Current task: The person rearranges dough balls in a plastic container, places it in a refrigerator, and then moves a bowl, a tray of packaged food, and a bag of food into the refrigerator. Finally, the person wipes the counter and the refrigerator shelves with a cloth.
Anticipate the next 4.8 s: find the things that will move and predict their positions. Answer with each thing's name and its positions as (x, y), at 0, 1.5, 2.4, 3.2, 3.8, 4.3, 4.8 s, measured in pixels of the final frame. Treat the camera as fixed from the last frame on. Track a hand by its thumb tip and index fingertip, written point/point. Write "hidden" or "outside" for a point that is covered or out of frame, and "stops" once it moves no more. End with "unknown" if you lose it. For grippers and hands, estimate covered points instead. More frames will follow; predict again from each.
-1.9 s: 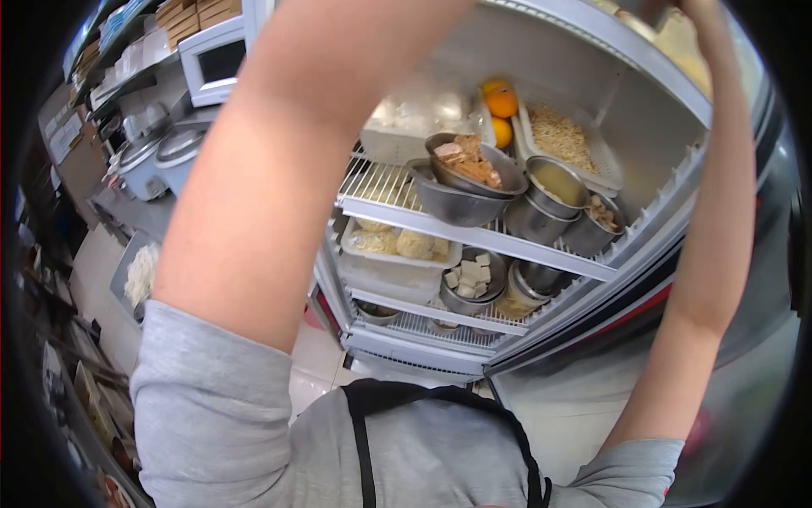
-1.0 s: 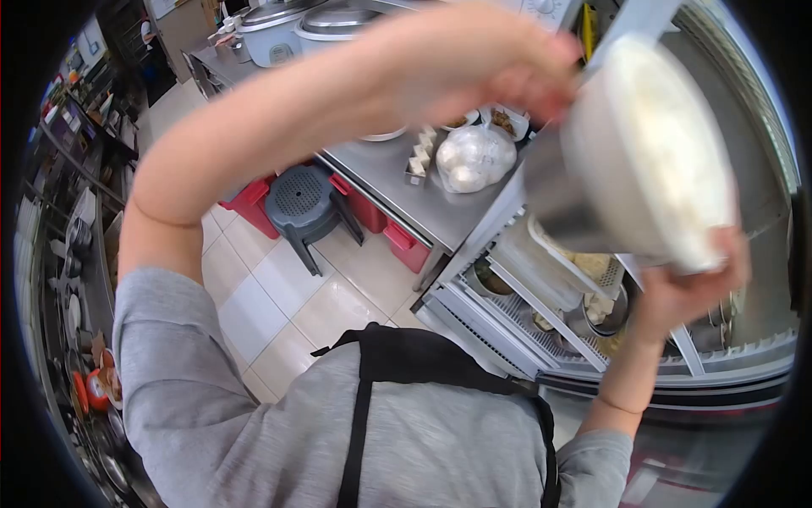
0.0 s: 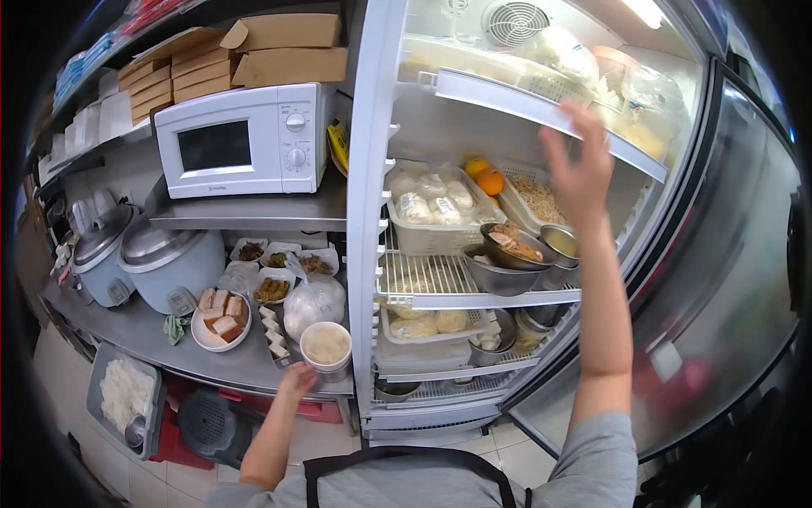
white perforated basket of tofu tubes: (546, 84) (546, 84) (594, 78) (627, 298) (242, 451) (241, 411) (243, 386)
knotted clear bag of tofu tubes: hidden hidden hidden hidden (173, 389) (173, 389) (171, 334)
left hand: (307, 362)/(304, 358) (241, 378)/(245, 376) (316, 321)/(321, 320) (589, 233)/(616, 232) (171, 439)/(186, 415) (197, 407)/(211, 394) (197, 373)/(213, 369)
right hand: (546, 128)/(563, 105) (506, 42)/(509, 36) (626, 53)/(638, 22) (740, 364)/(746, 338) outside/(277, 507) (263, 465)/(263, 462) (215, 362)/(217, 352)

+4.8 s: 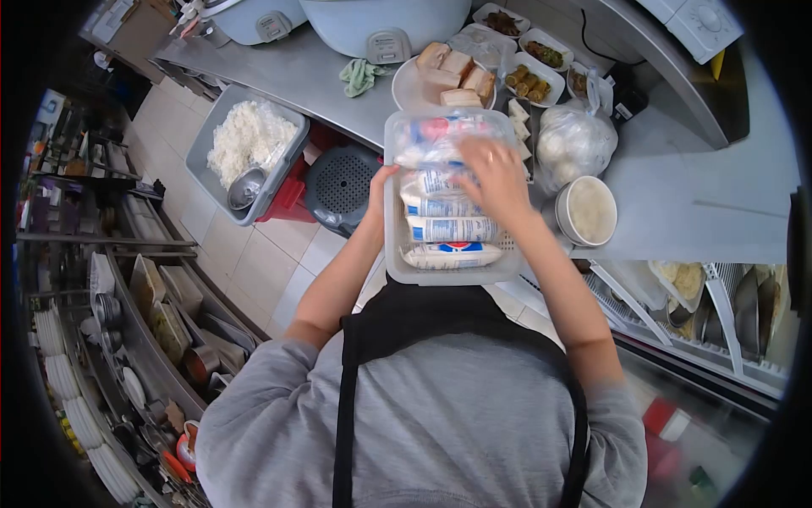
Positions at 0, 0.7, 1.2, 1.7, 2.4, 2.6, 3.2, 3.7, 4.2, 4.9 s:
knotted clear bag of tofu tubes: (444, 137) (469, 120) (432, 241) (433, 234) (433, 234) (434, 232) (446, 134) (433, 147) (442, 136) (441, 142)
clear bag of tofu tubes: (434, 182) (434, 182) (434, 182) (459, 150) (445, 153) (431, 174) (431, 174) hidden hidden hidden
left hand: (397, 162)/(422, 160) (389, 157)/(424, 160) (391, 160)/(424, 165) (390, 159)/(421, 164) (390, 157)/(420, 160) (386, 156)/(417, 159) stops
right hand: (456, 172)/(466, 159) (520, 76)/(513, 82) (449, 202)/(448, 200) (495, 100)/(491, 102) (460, 145)/(452, 108) (428, 218)/(417, 188) (466, 94)/(458, 89) (413, 173)/(402, 162) (409, 167)/(401, 164) (420, 180)/(423, 178)

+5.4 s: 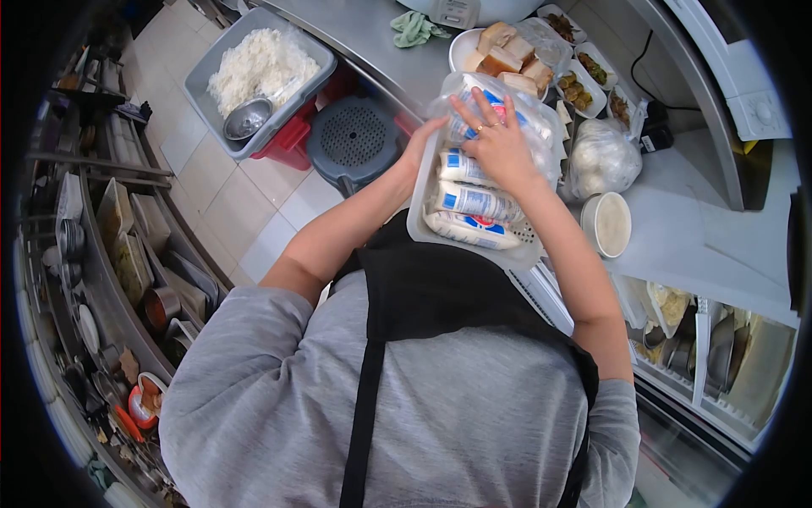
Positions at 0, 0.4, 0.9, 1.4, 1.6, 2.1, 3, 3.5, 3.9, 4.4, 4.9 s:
right hand: (470, 151)/(472, 147) (467, 157)/(466, 145) (471, 166)/(468, 156) (484, 173)/(480, 163) (485, 237)/(477, 217) (484, 246)/(490, 224) (495, 216)/(494, 188) (488, 188)/(486, 163) (491, 190)/(483, 174) (485, 185)/(488, 158) (479, 177)/(482, 155)

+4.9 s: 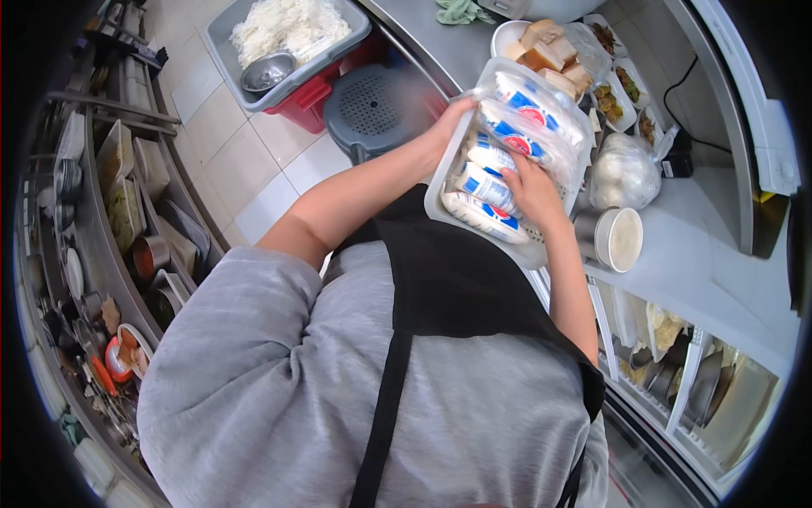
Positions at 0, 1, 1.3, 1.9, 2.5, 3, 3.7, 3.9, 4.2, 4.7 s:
white perforated basket of tofu tubes: (509, 165) (503, 171) (509, 168) (518, 167) (520, 165) (521, 166) (523, 167) stops
knotted clear bag of tofu tubes: (533, 123) (550, 117) (545, 118) (532, 127) (544, 157) (702, 200) (566, 202) stops
clear bag of tofu tubes: hidden hidden hidden hidden (591, 136) (591, 136) (538, 127) (537, 131) (533, 134) (531, 149)
left hand: (481, 95)/(504, 105) (481, 99)/(499, 113) (489, 98)/(510, 115) (491, 98)/(515, 118) (495, 98)/(516, 119) (498, 98)/(516, 119) (493, 99)/(512, 115) (493, 99)/(512, 115) (495, 98)/(518, 117) (501, 100)/(521, 120)
right hand: (507, 167)/(513, 145) (529, 138)/(529, 123) (521, 144)/(521, 126) (529, 151)/(558, 114) (590, 155)/(588, 150) (740, 191)/(738, 181) (553, 116)/(573, 136) (546, 124)/(560, 139) (575, 120)/(559, 134) (561, 160)/(562, 124)

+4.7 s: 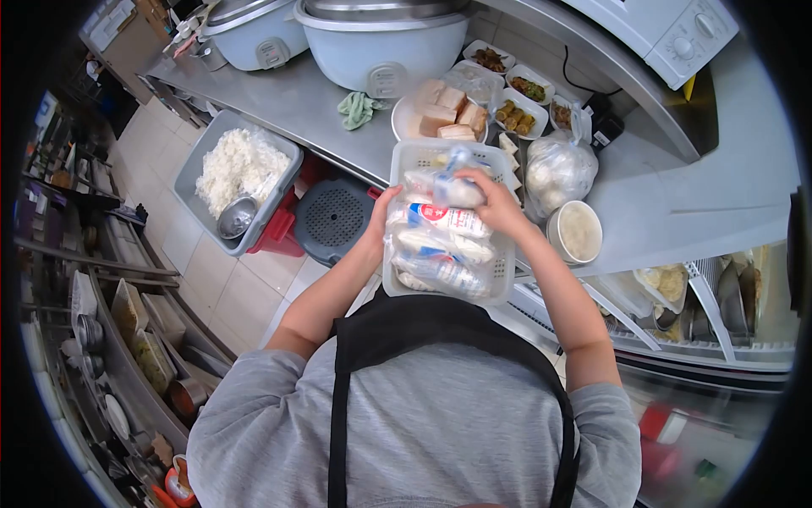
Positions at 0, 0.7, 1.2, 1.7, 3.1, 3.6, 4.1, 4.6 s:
white perforated basket of tofu tubes: (450, 222) (449, 220) (451, 221) (455, 222) (450, 256) (495, 362) outside hidden
knotted clear bag of tofu tubes: (443, 259) (443, 259) (443, 259) (448, 230) (431, 276) (431, 276) (431, 276) hidden
clear bag of tofu tubes: (444, 208) (474, 141) (453, 180) (461, 217) (461, 217) (461, 217) (461, 217) hidden
left hand: (402, 183)/(430, 188) (402, 182)/(431, 189) (403, 182)/(433, 187) (404, 184)/(431, 186) (392, 252)/(411, 246) (396, 360)/(425, 336) unknown
right hand: (474, 203)/(459, 174) (518, 116)/(511, 116) (492, 172)/(494, 150) (435, 247)/(431, 199) (504, 293)/(499, 275) (546, 416)/(548, 381) outside/(691, 495) unknown

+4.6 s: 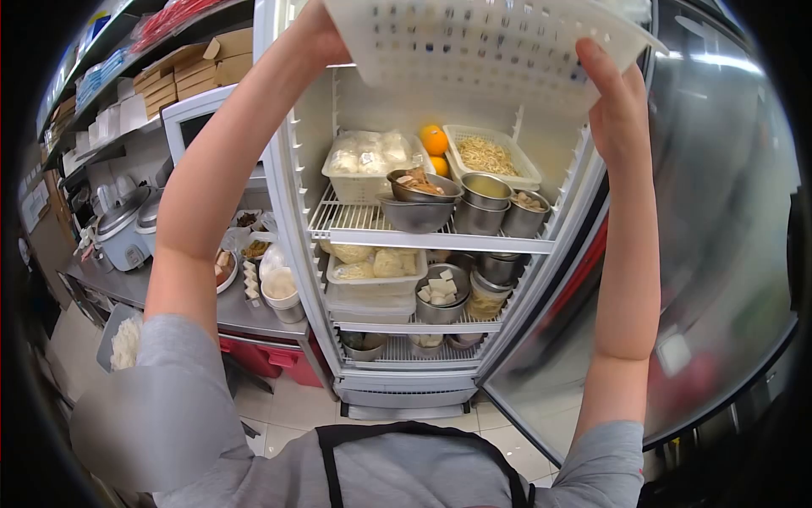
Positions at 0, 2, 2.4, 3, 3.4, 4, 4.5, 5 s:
white lidded bowl of food: (280, 286) (280, 286) (280, 286) (281, 281) (276, 279) (247, 257) (289, 183) (421, 35)
white perforated basket of tofu tubes: (488, 44) hidden hidden hidden hidden hidden (320, 41) hidden
left hand: outside (241, 197)/(237, 184) (263, 273)/(264, 276) (266, 267)/(271, 270) (264, 264)/(269, 266) (240, 241)/(247, 241) (262, 237)/(266, 146) (412, 70)/(391, 7)
right hand: (590, 33)/(577, 19) (468, 166)/(467, 166) (304, 329)/(307, 318) (283, 308)/(291, 290) (278, 302)/(294, 283) (255, 294)/(261, 261) (303, 220)/(327, 182) (455, 47)/(475, 19)

